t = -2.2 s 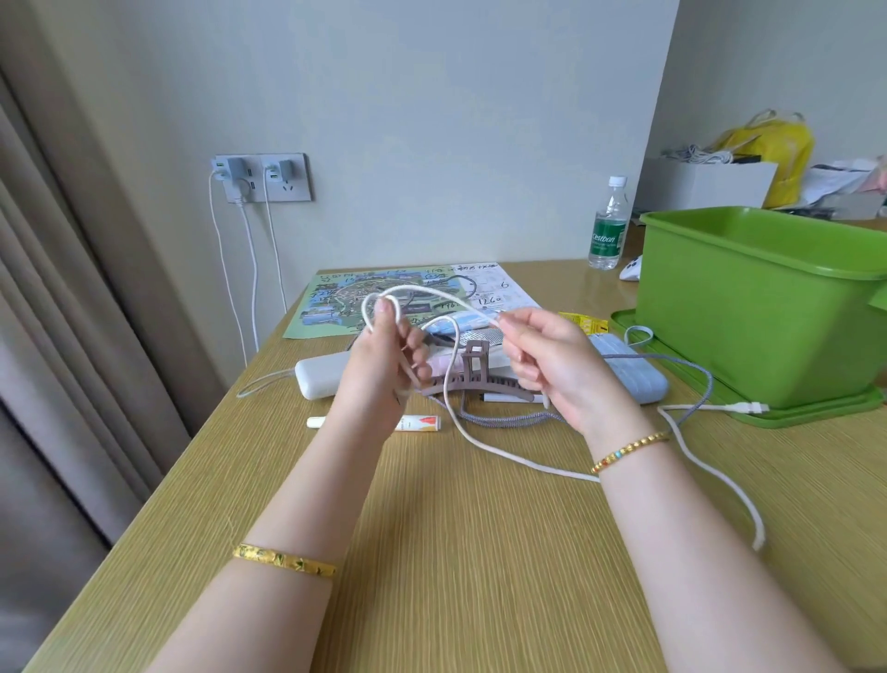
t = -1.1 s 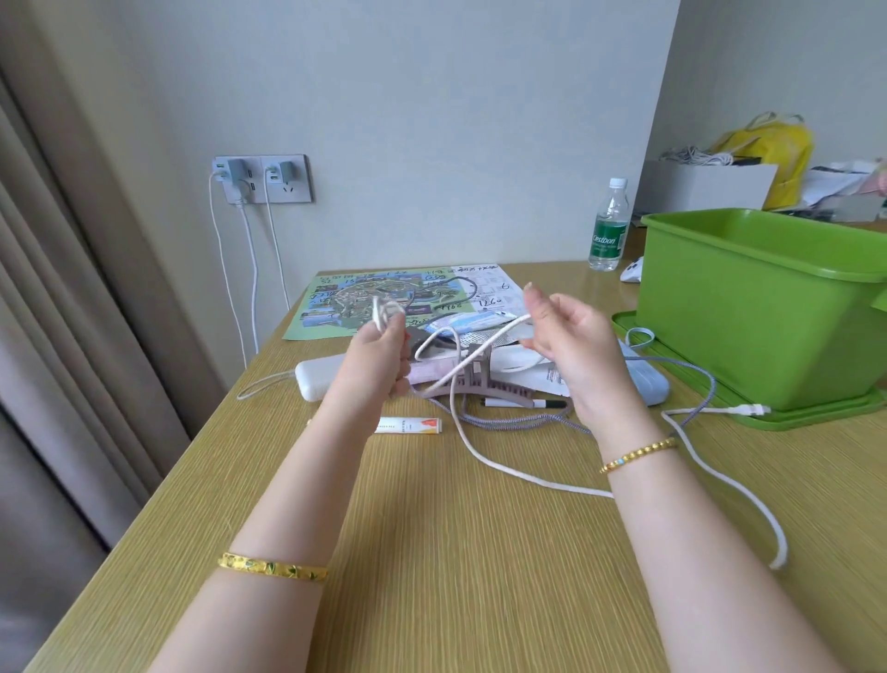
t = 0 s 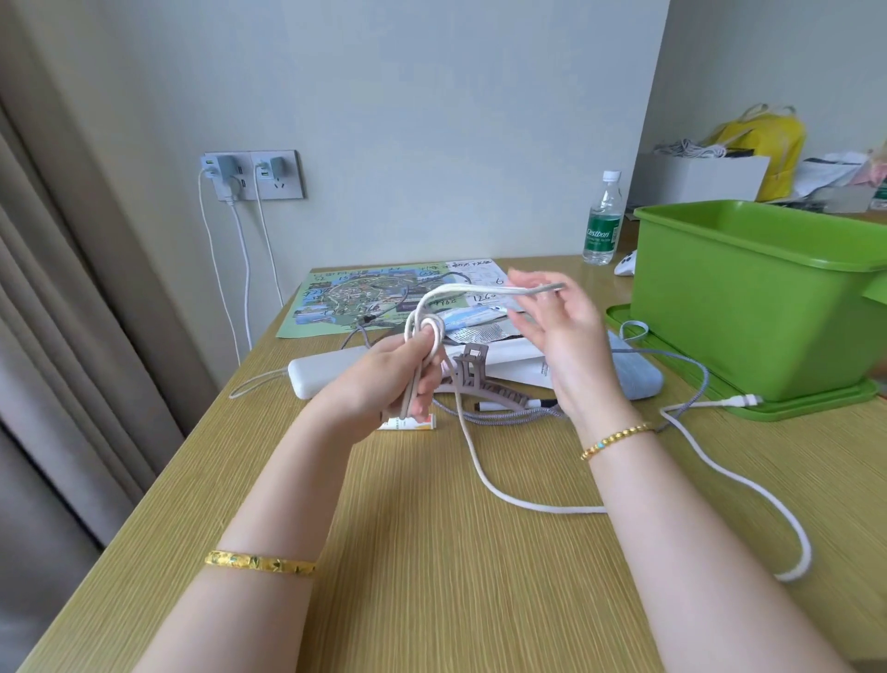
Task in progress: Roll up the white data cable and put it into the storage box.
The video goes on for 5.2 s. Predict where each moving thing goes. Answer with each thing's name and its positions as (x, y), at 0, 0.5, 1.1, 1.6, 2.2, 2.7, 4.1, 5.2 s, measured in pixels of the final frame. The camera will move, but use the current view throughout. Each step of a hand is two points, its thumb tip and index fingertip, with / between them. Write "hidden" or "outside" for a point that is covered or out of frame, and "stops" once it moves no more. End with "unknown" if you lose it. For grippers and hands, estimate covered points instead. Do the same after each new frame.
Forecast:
white data cable: (427, 330) (369, 320) (359, 345) (451, 344) (455, 364) (427, 347) (462, 366) (399, 336)
left hand: (434, 324)/(438, 366) (344, 292)/(373, 314) (325, 303)/(342, 315) (491, 355)/(467, 368) (486, 367)/(473, 403) (429, 313)/(441, 359) (486, 382)/(473, 397) (384, 300)/(424, 307)
right hand: (538, 286)/(519, 287) (479, 349)/(471, 370) (496, 306)/(509, 328) (502, 311)/(476, 306) (470, 343)/(466, 352) (511, 311)/(516, 320) (480, 327)/(490, 349) (461, 364)/(460, 393)

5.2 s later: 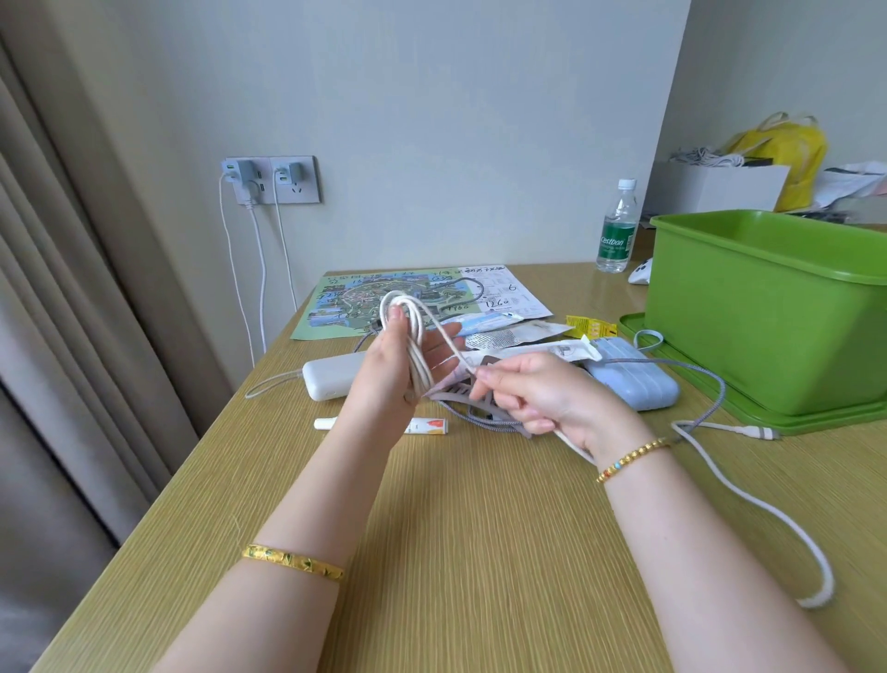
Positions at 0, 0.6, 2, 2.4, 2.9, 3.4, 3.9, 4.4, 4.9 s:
white data cable: (413, 340) (411, 329) (409, 337) (416, 328) (453, 340) (491, 367) (470, 369) (450, 344) (395, 331)
left hand: (400, 304)/(439, 312) (407, 308)/(422, 320) (392, 298)/(428, 298) (406, 304)/(421, 302) (488, 347)/(467, 347) (487, 349)/(490, 384) (482, 340)/(495, 385) (450, 321)/(468, 359) (380, 302)/(409, 311)
right hand: (474, 369)/(473, 398) (483, 371)/(493, 403) (474, 369)/(476, 407) (465, 392)/(482, 423) (518, 311)/(517, 324) (519, 314)/(512, 308) (481, 346)/(483, 352) (527, 311)/(520, 326) (463, 377)/(443, 380)

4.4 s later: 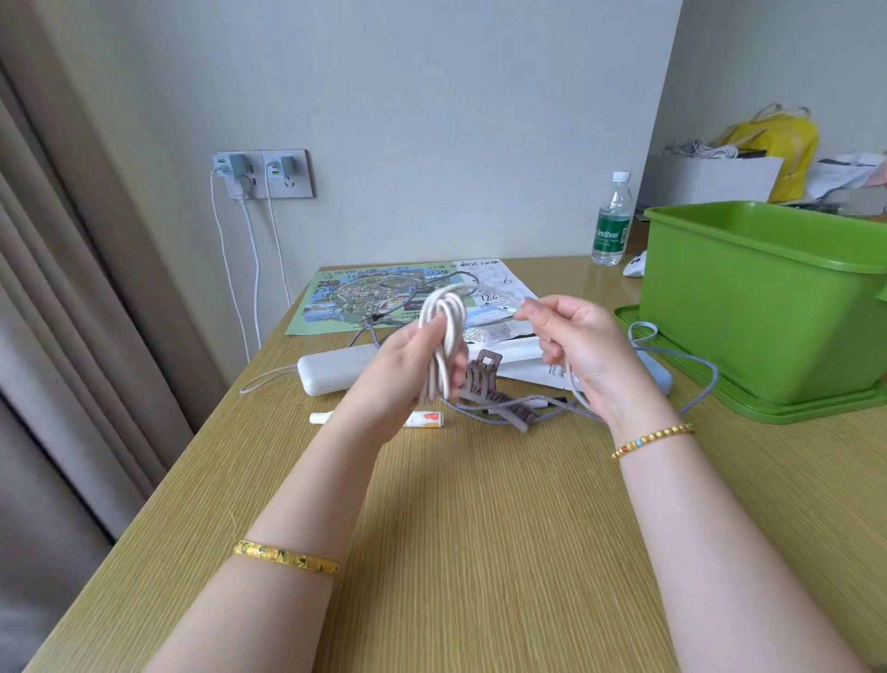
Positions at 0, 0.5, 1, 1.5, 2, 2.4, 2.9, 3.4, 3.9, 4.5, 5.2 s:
white data cable: (445, 337) (389, 324) (402, 309) (486, 380) (466, 345) (434, 330) (428, 333) (445, 324) (491, 377) (509, 370) (449, 340)
left hand: (444, 314)/(463, 352) (374, 295)/(403, 305) (398, 296)/(410, 305) (486, 404)/(496, 403) (468, 333)/(478, 364) (423, 322)/(429, 340) (416, 321)/(429, 338) (440, 328)/(436, 334) (484, 387)/(491, 379) (497, 385)/(492, 356) (441, 320)/(463, 318)
right hand: (521, 303)/(514, 318) (458, 370)/(438, 373) (482, 327)/(509, 353) (478, 327)/(491, 342) (479, 335)/(488, 363) (457, 355)/(467, 385) (459, 342)/(456, 346) (445, 344)/(445, 352) (465, 340)/(471, 347) (510, 325)/(520, 344) (488, 326)/(480, 333)

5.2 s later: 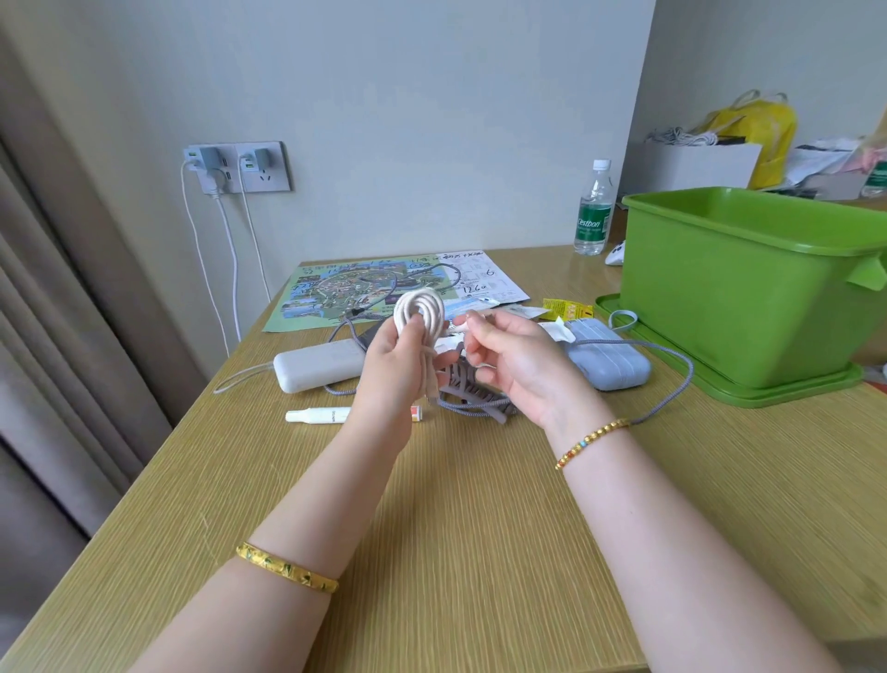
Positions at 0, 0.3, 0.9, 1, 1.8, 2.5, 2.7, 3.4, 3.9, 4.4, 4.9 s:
white data cable: (424, 333) (400, 318) (415, 322) (418, 321) (438, 317) (458, 325) (464, 324) (429, 337) (430, 345) (458, 336) (448, 357)
left hand: (416, 313)/(437, 310) (391, 315)/(410, 317) (407, 343)/(418, 347) (414, 337)/(421, 341) (437, 324)/(445, 319) (453, 336)/(471, 291) (468, 340)/(471, 300) (424, 312)/(443, 344) (432, 328)/(447, 356) (452, 327)/(458, 356) (447, 320)/(455, 346)
right hand: (464, 318)/(455, 325) (485, 316)/(471, 327) (461, 322)/(446, 326) (454, 326)/(451, 325) (456, 329)/(457, 336) (464, 326)/(458, 315) (468, 326)/(482, 325) (465, 320)/(457, 299) (449, 327)/(462, 312) (459, 315)/(466, 319) (450, 322)/(443, 326)

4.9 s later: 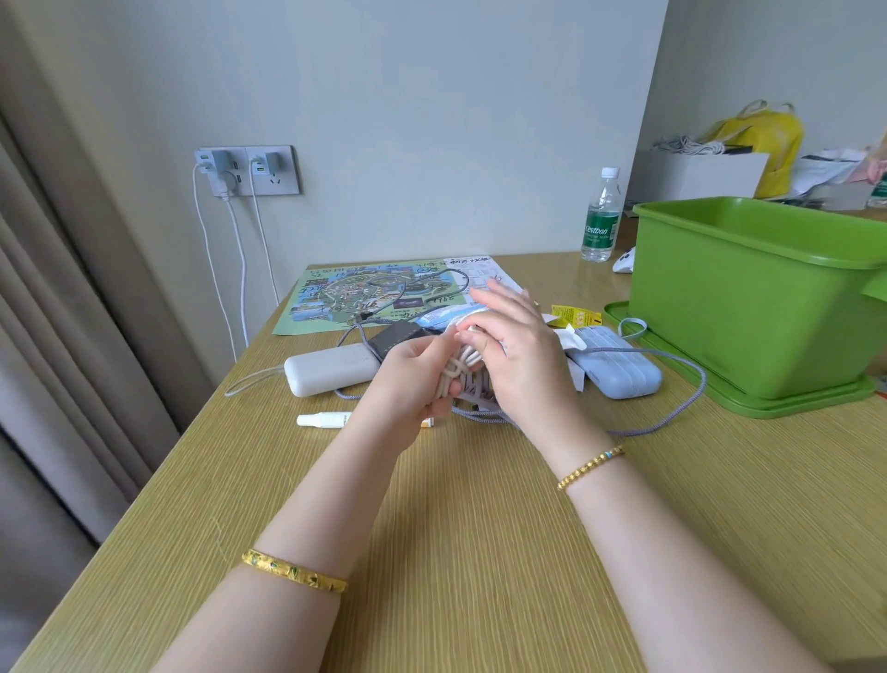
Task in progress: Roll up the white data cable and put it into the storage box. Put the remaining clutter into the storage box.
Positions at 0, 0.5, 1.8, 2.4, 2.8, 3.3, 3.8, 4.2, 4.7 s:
white data cable: (462, 364) (493, 343) hidden hidden hidden hidden hidden hidden hidden
small white tube with orange mark: (337, 420) (337, 420) (337, 420) (353, 423) (327, 364) (639, 197) (863, 171) hidden hidden
small pink translucent case: hidden hidden hidden (409, 379) (407, 356) (642, 206) (851, 234) hidden hidden
left hand: (461, 326)/(469, 353) (485, 338)/(497, 344) (524, 275)/(539, 272) (365, 429)/(368, 410) (349, 389)/(348, 395) (581, 204)/(569, 215) (788, 219)/(781, 231) (723, 220)/(713, 213) (497, 347)/(504, 326)
right hand: (464, 329)/(457, 333) (512, 298)/(496, 310) (674, 220)/(645, 209) (443, 380)/(419, 357) (437, 360)/(435, 333) (661, 201)/(659, 203) outside/(866, 259) (837, 206)/(827, 254) (575, 342)/(549, 326)

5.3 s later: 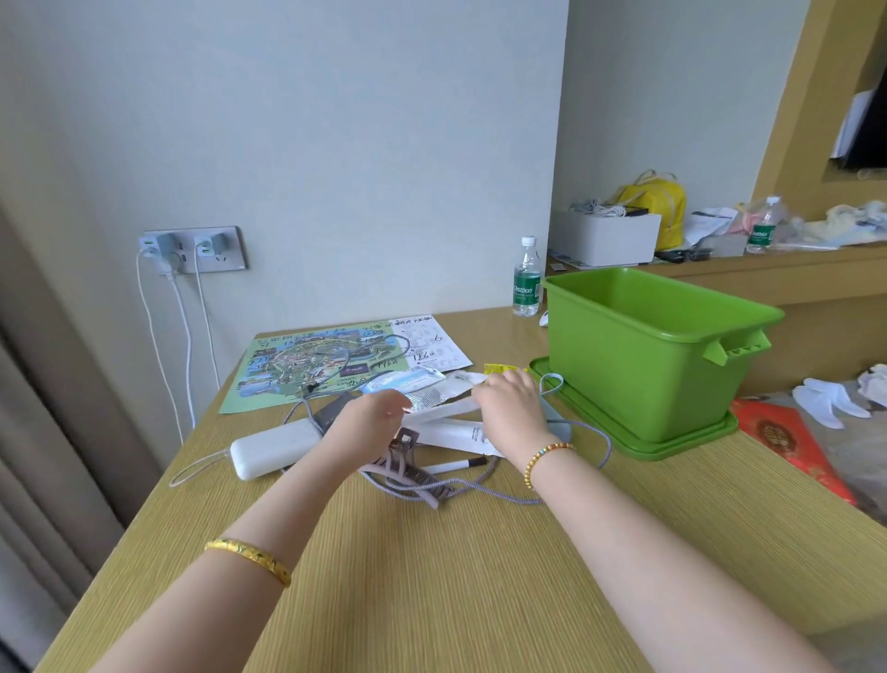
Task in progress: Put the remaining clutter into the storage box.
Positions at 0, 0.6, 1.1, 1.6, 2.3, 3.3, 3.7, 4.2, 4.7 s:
long white sealed packet: (432, 412) (410, 356) (386, 345) (516, 273) (666, 306) hidden hidden hidden hidden
white sealed packet with print: (449, 436) (441, 432) (443, 426) (617, 252) (691, 294) (665, 326) stops
white power bank with strap: (276, 448) (276, 448) (276, 448) (276, 448) (276, 448) (276, 448) (274, 445) (287, 447) (269, 420)
left hand: (396, 408)/(409, 404) (372, 358)/(379, 360) (360, 348)/(372, 353) (481, 290)/(504, 267) (647, 291)/(648, 293) (487, 325)/(502, 316) (296, 423)/(307, 395) (296, 464)/(278, 423) (277, 412)/(268, 410)
right hand: (498, 408)/(478, 402) (470, 435)/(475, 427) (469, 419)/(485, 427) (641, 246)/(639, 246) (749, 298)/(703, 274) (563, 305)/(545, 279) (390, 411)/(372, 410) (328, 424)/(356, 404) (322, 384)/(347, 399)

